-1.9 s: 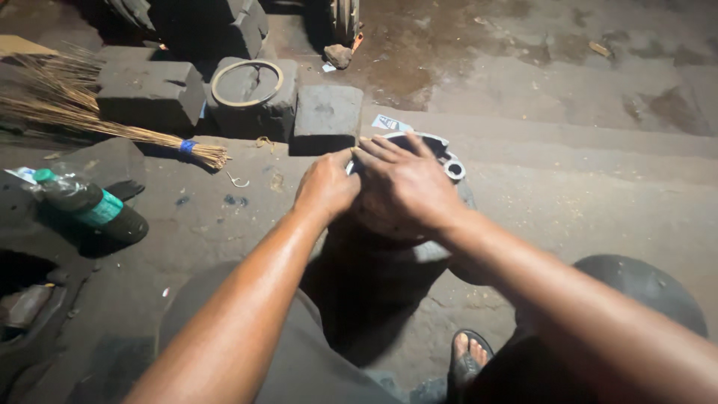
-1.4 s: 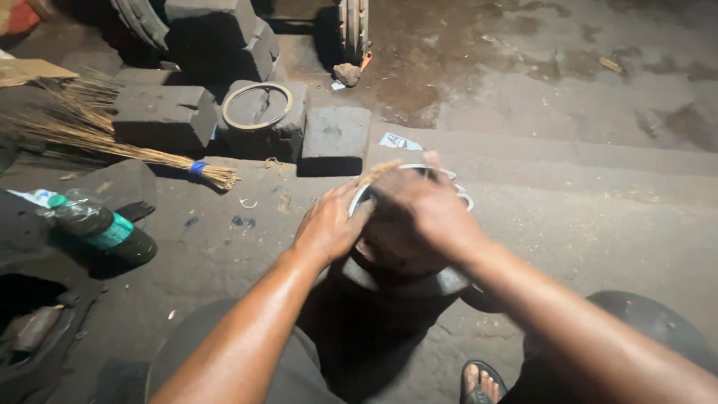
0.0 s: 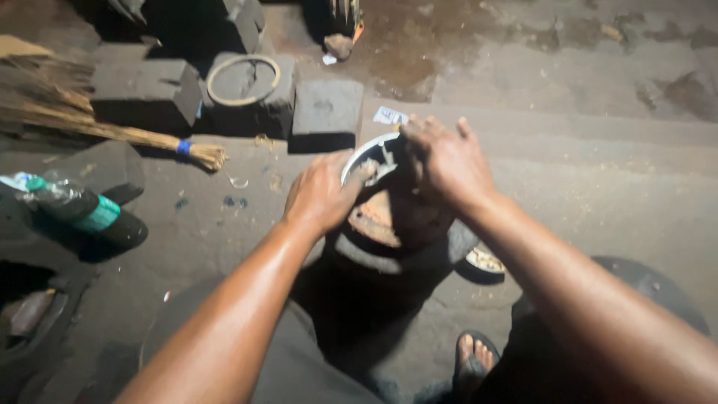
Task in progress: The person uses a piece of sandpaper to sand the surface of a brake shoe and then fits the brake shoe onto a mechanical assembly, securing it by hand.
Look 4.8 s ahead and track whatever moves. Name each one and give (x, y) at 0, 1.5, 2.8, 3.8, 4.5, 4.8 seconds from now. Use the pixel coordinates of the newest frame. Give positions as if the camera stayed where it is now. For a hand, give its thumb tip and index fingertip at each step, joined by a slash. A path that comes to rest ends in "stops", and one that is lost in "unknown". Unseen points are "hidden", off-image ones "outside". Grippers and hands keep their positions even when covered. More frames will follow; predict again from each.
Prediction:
piece of yellow sandpaper: (404, 127) (367, 130) (405, 116) (362, 132) (376, 125) (382, 122)
left hand: (368, 172)/(357, 156) (360, 166)/(350, 150) stops
right hand: (411, 173)/(397, 130) (387, 166)/(371, 129) (408, 153)/(398, 122) (389, 173)/(370, 136) (414, 145)/(406, 115) (388, 175)/(368, 137)

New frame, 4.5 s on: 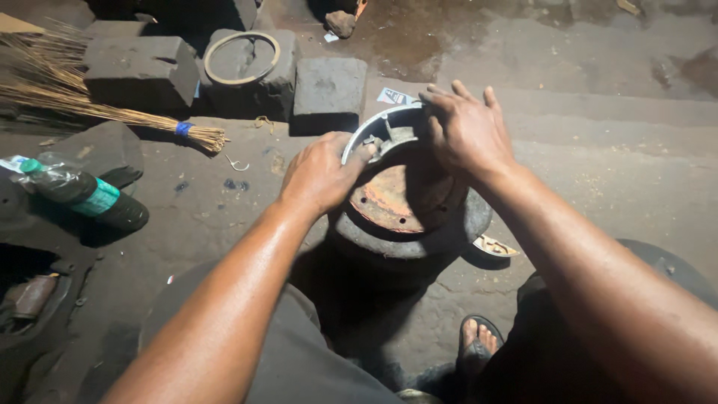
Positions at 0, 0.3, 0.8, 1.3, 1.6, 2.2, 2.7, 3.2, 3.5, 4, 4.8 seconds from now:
curved metal brake shoe with pivot eye: (397, 123) (398, 122) (398, 123) (397, 119) (395, 115) (404, 126) (398, 163) (399, 148) (398, 141) (399, 140) (396, 134)
piece of yellow sandpaper: (383, 104) (389, 101) (411, 99) (428, 90) (373, 102) hidden hidden (411, 77) (406, 117) (392, 123) (374, 120)
left hand: (367, 150)/(356, 144) (364, 151)/(353, 145) (369, 148)/(359, 141) (367, 147)/(355, 142) (352, 151)/(345, 143) (373, 147)/(358, 143) (370, 121)/(370, 141) (386, 174)/(354, 132) (379, 168)/(353, 130) (381, 168)/(354, 130) (375, 156)/(346, 121)
right hand: (422, 126)/(414, 93) (395, 157)/(374, 116) (417, 139)/(396, 98) (427, 130)/(410, 90) (380, 150)/(363, 119) (443, 118)/(428, 97) (421, 119)/(409, 99) (430, 122)/(405, 84) (409, 159)/(393, 119) (416, 173)/(394, 125) (390, 179)/(392, 121)

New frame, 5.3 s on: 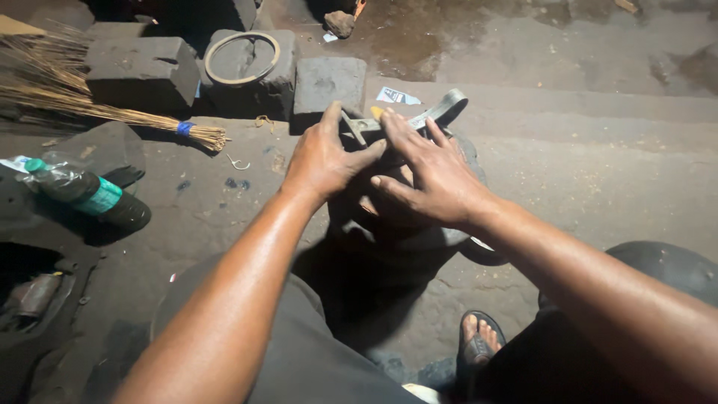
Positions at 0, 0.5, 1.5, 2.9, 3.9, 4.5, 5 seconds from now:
curved metal brake shoe with pivot eye: (402, 130) (398, 132) (395, 138) (399, 133) (410, 147) (394, 138) (388, 136)
piece of yellow sandpaper: (380, 114) (372, 119) (403, 116) (397, 114) (427, 121) (404, 108) (374, 115)
left hand: (384, 147)/(350, 115) (377, 154)/(345, 122) (375, 160)/(344, 125) (380, 153)/(335, 116) (385, 160)/(341, 107) (370, 164)/(321, 105) (367, 161)/(320, 106)
right hand: (384, 183)/(392, 114) (388, 187)/(391, 127) (415, 163)/(393, 124) (409, 139)/(396, 117) (442, 153)/(419, 119) (411, 149)/(394, 113) (379, 156)/(381, 107)

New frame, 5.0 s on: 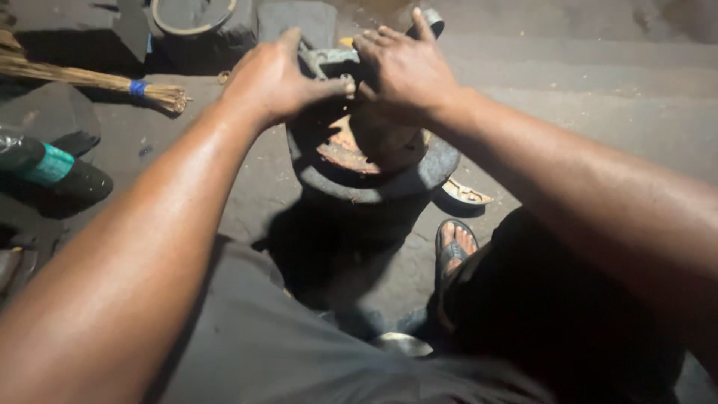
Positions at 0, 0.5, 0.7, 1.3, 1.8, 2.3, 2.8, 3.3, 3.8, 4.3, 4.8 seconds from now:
curved metal brake shoe with pivot eye: (366, 65) (363, 66) (362, 66) (366, 63) (382, 58) (373, 66) (375, 71) (377, 77) (384, 78) (381, 76) (376, 74)
piece of yellow sandpaper: (351, 44) (350, 44) (349, 41) (381, 31) (389, 29) (350, 49) (347, 51) (371, 52) (397, 42) (382, 51) (366, 53)
left hand: (344, 92)/(292, 35) (336, 95)/(287, 43) (338, 97)/(291, 38) (336, 97)/(291, 50) (357, 87)/(312, 33) (344, 99)/(311, 53) (348, 105)/(312, 58) (345, 107)/(320, 56) (350, 103)/(321, 56) (347, 107)/(323, 61) (344, 103)/(320, 55)
right hand: (359, 91)/(358, 35) (376, 93)/(366, 41) (367, 93)/(356, 30) (389, 69)/(377, 56) (397, 71)/(386, 24) (389, 79)/(365, 48) (382, 88)/(364, 49) (387, 103)/(374, 48) (403, 67)/(393, 43) (395, 97)/(384, 46) (390, 104)/(375, 48)

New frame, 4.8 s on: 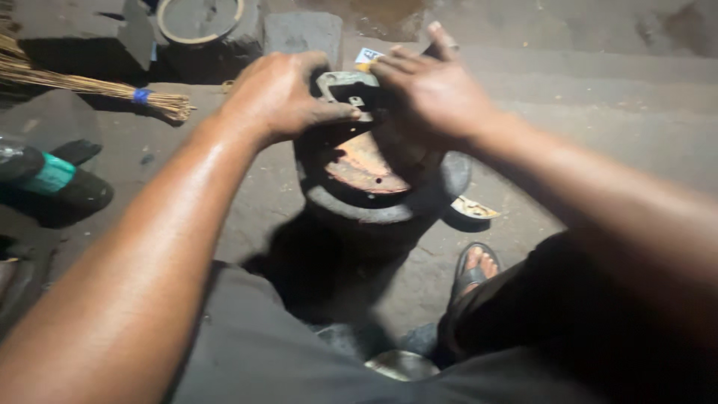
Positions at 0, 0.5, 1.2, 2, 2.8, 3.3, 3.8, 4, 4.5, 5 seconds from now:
curved metal brake shoe with pivot eye: (379, 88) (384, 87) (388, 82) (382, 90) (382, 93) (379, 86) (390, 85) (397, 79) (402, 86) (401, 79)
piece of yellow sandpaper: (369, 65) (356, 67) (353, 65) (369, 68) (388, 63) (383, 70) (376, 80) (384, 76) (387, 80) (387, 72)
dusty curved brake shoe: (475, 210) (475, 210) (475, 210) (475, 210) (475, 210) (475, 210) (475, 210) (499, 216) (469, 254) (464, 261)
left hand: (345, 117)/(322, 67) (351, 124)/(325, 71) (352, 121)/(331, 74) (349, 127)/(328, 82) (346, 124)/(327, 81) (349, 117)/(347, 70) (357, 126)/(369, 72) (361, 123)/(364, 78) (357, 124)/(367, 80) (360, 118)/(372, 69)
right hand: (392, 117)/(378, 60) (359, 113)/(364, 61) (376, 130)/(367, 66) (377, 131)/(372, 67) (393, 117)/(385, 63) (378, 100)/(365, 71) (514, 128)/(522, 128) (502, 226)/(499, 206) (502, 218)/(486, 207) (518, 223)/(497, 201)

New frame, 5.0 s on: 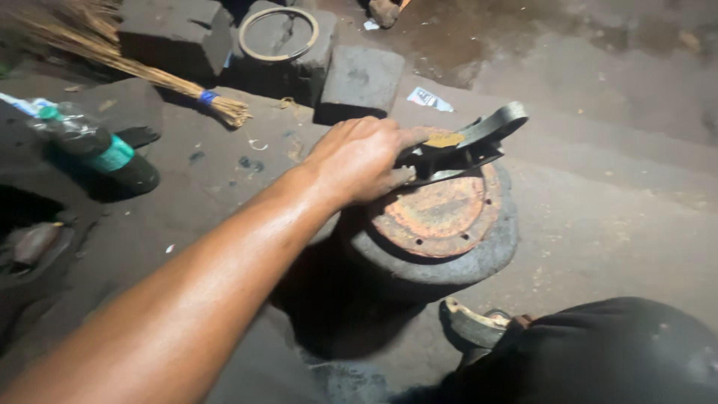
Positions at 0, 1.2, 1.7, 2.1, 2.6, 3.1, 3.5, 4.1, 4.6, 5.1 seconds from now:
piece of yellow sandpaper: (443, 139) (460, 114) (458, 126) (459, 127) (466, 119) (422, 128) (429, 125) (436, 132) (451, 128) (462, 126)
dusty curved brake shoe: (476, 325) (495, 336) stops
left hand: (406, 176)/(428, 133) (415, 180)/(401, 118) (402, 179)/(388, 135) (400, 186)/(396, 140) (401, 182)/(397, 140) (398, 183)/(397, 141) (402, 184)/(395, 141) (395, 184)/(398, 138) stops
right hand: (541, 301)/(523, 272) (410, 192)/(435, 116) (446, 177)/(446, 118) (448, 180)/(448, 127) (453, 174)/(456, 121) (414, 207)/(435, 132) (414, 195)/(436, 130) (410, 202)/(431, 127) (442, 174)/(447, 124) (425, 193)/(455, 125)

